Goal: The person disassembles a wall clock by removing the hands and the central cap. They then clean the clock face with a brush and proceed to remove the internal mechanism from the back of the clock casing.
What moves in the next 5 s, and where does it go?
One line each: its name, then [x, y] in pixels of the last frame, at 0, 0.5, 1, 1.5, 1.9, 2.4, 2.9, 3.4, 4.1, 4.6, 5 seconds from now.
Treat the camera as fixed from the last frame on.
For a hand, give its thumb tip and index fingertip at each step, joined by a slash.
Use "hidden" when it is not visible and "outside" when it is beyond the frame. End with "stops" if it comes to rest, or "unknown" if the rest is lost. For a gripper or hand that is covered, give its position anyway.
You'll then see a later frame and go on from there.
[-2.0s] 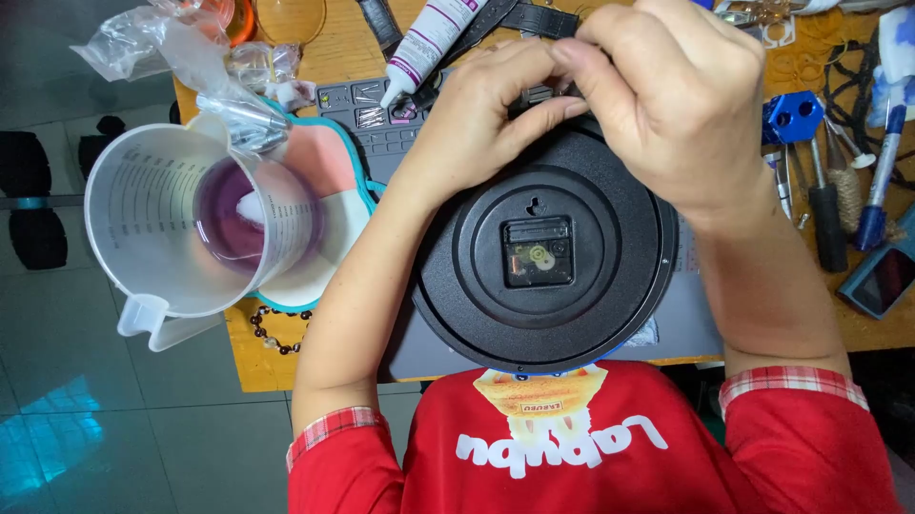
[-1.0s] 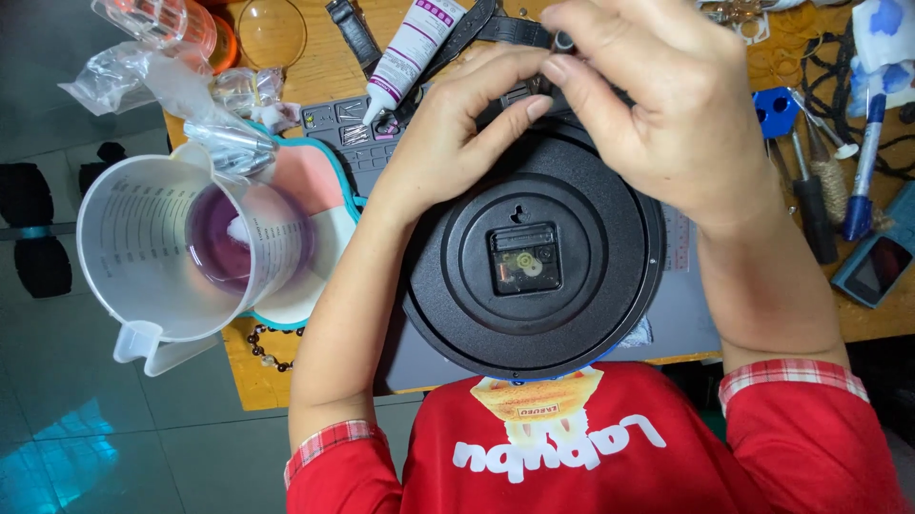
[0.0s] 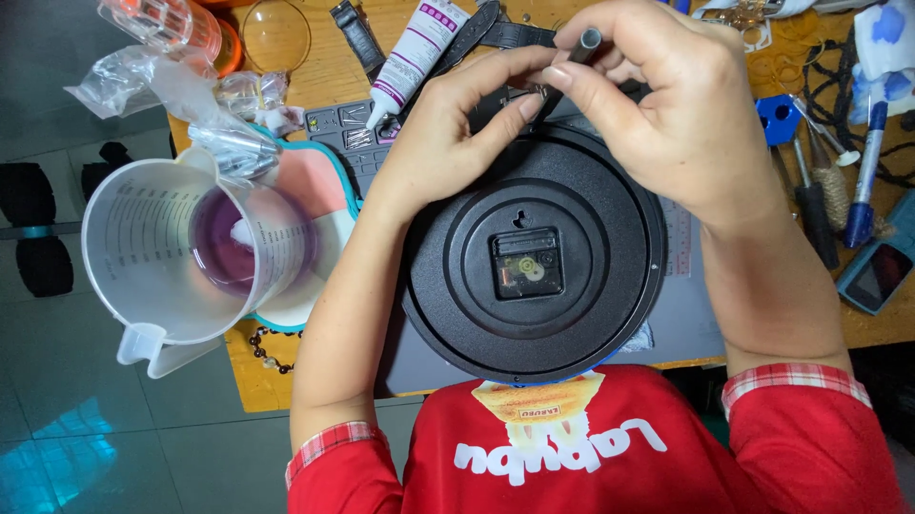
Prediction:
wall clock body with black back and white dial: [532, 254] [534, 255] [534, 255] [534, 255] [541, 259] [542, 263] [546, 269] [544, 269] [547, 274] [531, 260] [533, 270]
long slim dark screwdriver: [575, 63] [619, 37] outside [799, 267] [779, 305] [768, 316] hidden hidden [755, 300] [779, 286] [814, 265]
left hand: [535, 103]/[552, 52] [525, 122]/[540, 89] [486, 105]/[500, 104] [531, 108]/[543, 98] [717, 304]/[757, 284] [732, 320]/[733, 295] [725, 316]/[745, 292] [726, 320]/[720, 305] [723, 318]/[725, 290] [628, 265]/[689, 256] [675, 258]/[668, 255]
right hand: [546, 65]/[561, 47] outside outside [776, 261]/[794, 243] [753, 305]/[789, 295] [756, 308]/[770, 305] [825, 340]/[776, 311] [770, 308]/[773, 321] [702, 317]/[773, 292] [763, 296]/[765, 278] [821, 269]/[825, 249]

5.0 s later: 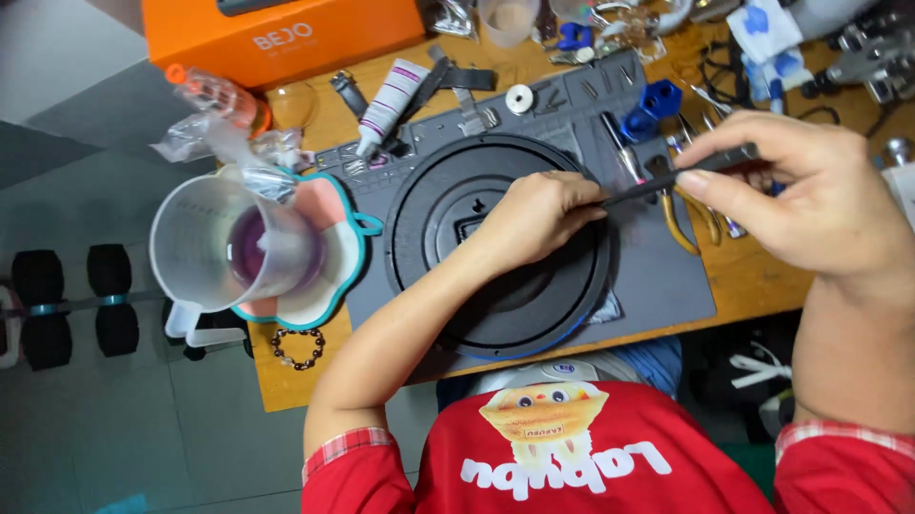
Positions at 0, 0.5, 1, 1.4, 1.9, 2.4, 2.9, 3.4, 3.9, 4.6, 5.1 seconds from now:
wall clock body with black back and white dial: [497, 246] [497, 246] [497, 246] [497, 246] [503, 262] [507, 268] [507, 265] [478, 248] [478, 248] [484, 243] [479, 227]
blue clock frame with clear cover: hidden hidden hidden hidden hidden hidden hidden hidden [456, 285] [465, 247] [459, 222]
long slim dark screwdriver: [679, 177] [720, 171] [412, 162] [343, 223] hidden hidden hidden [427, 310] [496, 393] [482, 371] hidden
left hand: [599, 211]/[595, 211] [457, 131]/[452, 124] [362, 190]/[374, 139] [371, 257]/[366, 228] [379, 256]/[385, 252] [387, 254]/[381, 248] [383, 258]/[383, 250] [428, 335]/[437, 310] [491, 385]/[505, 366] [499, 372]/[503, 360] [488, 359]/[511, 345]
right hand: [685, 179]/[682, 162] [737, 166]/[741, 145] [401, 182]/[404, 174] [341, 238]/[349, 228] [351, 250]/[355, 248] [370, 242]/[377, 240] [355, 255]/[374, 224] [404, 329]/[407, 316] [485, 398]/[479, 383] [475, 405]/[500, 382] [481, 385]/[471, 368]

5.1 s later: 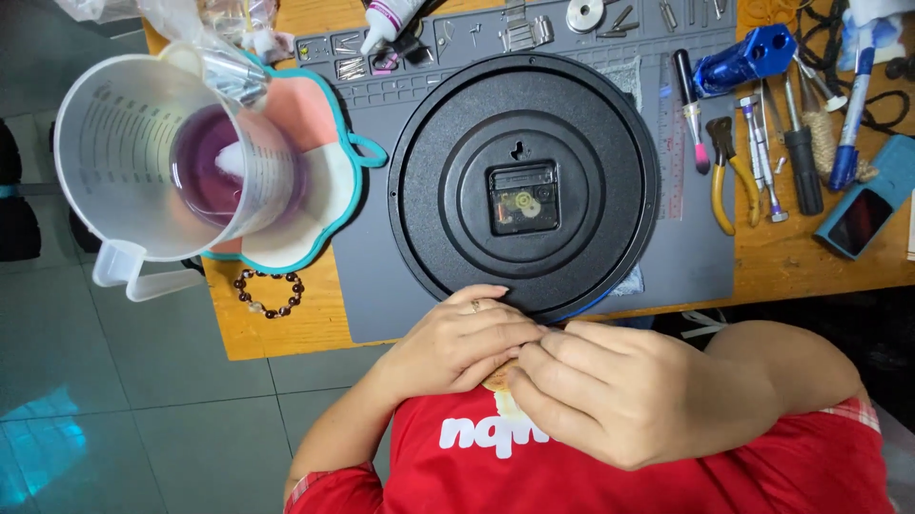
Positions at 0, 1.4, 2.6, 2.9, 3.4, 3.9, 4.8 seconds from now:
wall clock body with black back and white dial: [523, 190] [521, 194] [505, 171] [538, 174] [531, 169] [535, 153] [532, 158]
blue clock frame with clear cover: [523, 193] [521, 196] [509, 183] [540, 185] hidden hidden [528, 159]
long slim dark screwdriver: hidden [652, 24] [679, 58] [703, 75] [654, 221] [650, 214] [625, 178]
left hand: [515, 347]/[541, 332] [427, 328]/[438, 305] [364, 259]/[352, 192] [390, 214]/[410, 180] [477, 36]/[460, 62] [490, 26]/[482, 38] [523, 255]/[445, 177]
right hand: [537, 405]/[519, 377] [659, 76]/[630, 71] [688, 74]/[676, 100] [715, 99]/[681, 102] [663, 248]/[651, 271] [727, 239]/[675, 209] [628, 186]/[646, 170]

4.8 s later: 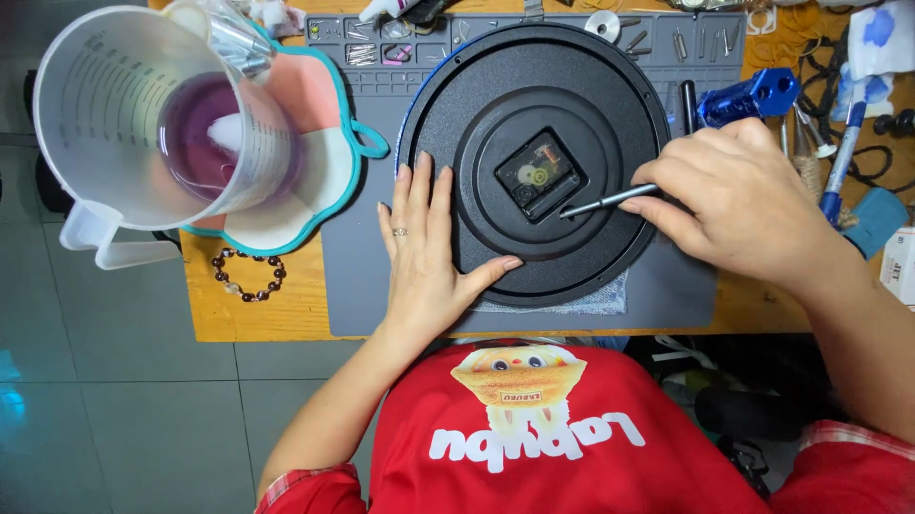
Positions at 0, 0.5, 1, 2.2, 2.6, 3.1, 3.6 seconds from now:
wall clock body with black back and white dial: [536, 166] [539, 161] [533, 161] [548, 194] [557, 183] [510, 145] [693, 184]
blue clock frame with clear cover: [532, 166] [535, 164] [533, 162] [545, 189] hidden hidden hidden
long slim dark screwdriver: [626, 196] [631, 193] [610, 197] [650, 202] [664, 197] [739, 180] hidden
left hand: [516, 262]/[447, 173] [518, 261]/[453, 175] [414, 227]/[394, 174] [440, 216]/[407, 154] [438, 207]/[405, 137] [349, 215]/[343, 143] [488, 317]/[500, 301]
right hand: [628, 204]/[647, 190] [631, 202]/[648, 191] [613, 201]/[633, 190] [645, 204]/[657, 200] [690, 191]/[714, 178] [738, 221]/[741, 215] [827, 235]/[743, 213]

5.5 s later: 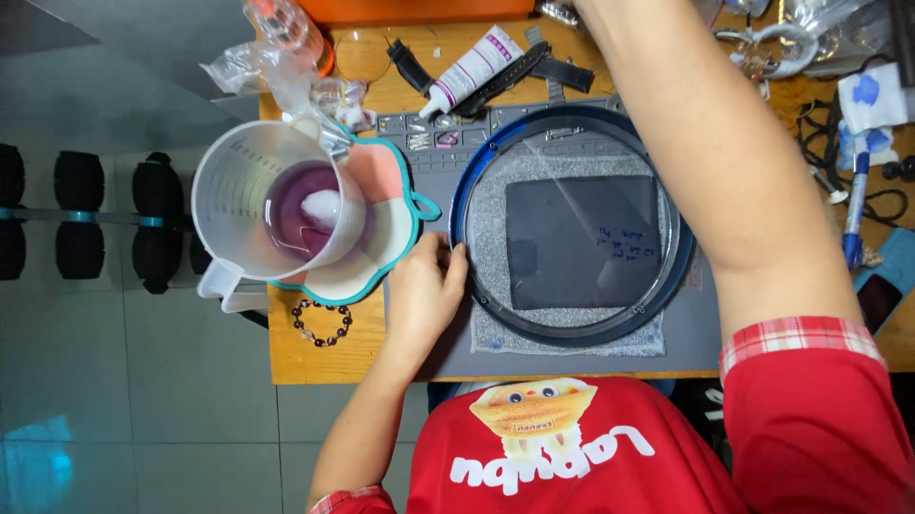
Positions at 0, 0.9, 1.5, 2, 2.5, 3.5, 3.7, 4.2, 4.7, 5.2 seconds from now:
wall clock body with black back and white dial: hidden outside outside outside [595, 218] [568, 212] [568, 214] [567, 215] [567, 215] [571, 205]
blue clock frame with clear cover: [572, 228] [873, 22] hidden hidden hidden hidden hidden hidden hidden hidden
blue watch press tool: [772, 142] [772, 142] [772, 142] [772, 142] [772, 142] [772, 142] [772, 142] [694, 30] [661, 30] [661, 30]
small brush with black handle and pink bristles: [727, 175] [727, 175] [727, 175] [727, 175] [727, 175] [727, 175] [727, 175] [727, 175] [727, 175] [764, 155]
left hand: [460, 248]/[451, 245] outside outside [449, 91]/[401, 25] [516, 289]/[501, 261] [532, 311]/[538, 305] [524, 320]/[537, 337] [488, 177]/[495, 168] [450, 160]/[457, 155] [479, 168]/[481, 166]

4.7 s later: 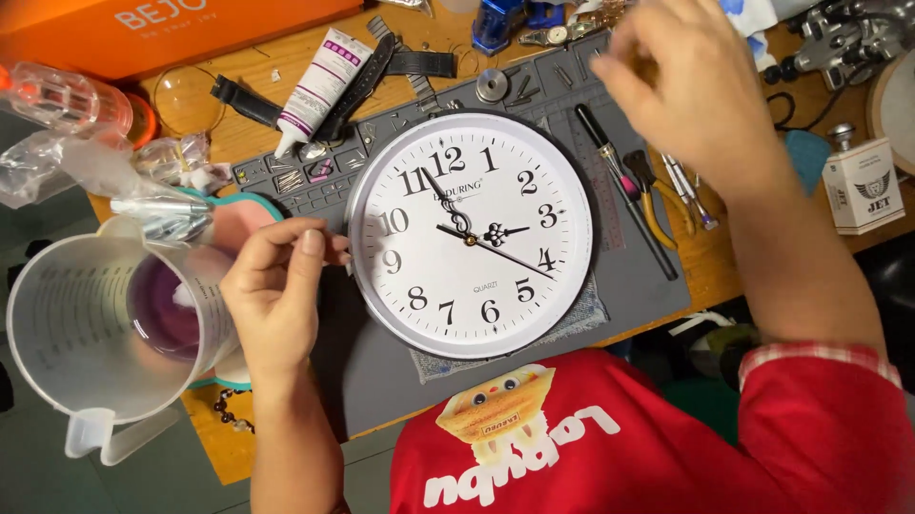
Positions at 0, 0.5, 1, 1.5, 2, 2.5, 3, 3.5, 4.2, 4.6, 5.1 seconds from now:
small brush with black handle and pink bristles: [606, 150] [649, 113] [666, 95] stops
left hand: [314, 239]/[322, 227] [351, 236]/[354, 230] [421, 260]/[398, 223] [465, 283]/[419, 237] [469, 277]/[440, 240] [482, 284]/[451, 244] stops
right hand: [590, 63]/[607, 59] [673, 136]/[665, 108] [533, 220]/[535, 208] [467, 240]/[474, 239] [463, 236]/[473, 238] [469, 237]/[475, 236] [469, 236]/[477, 240] [475, 234]/[479, 239] stops

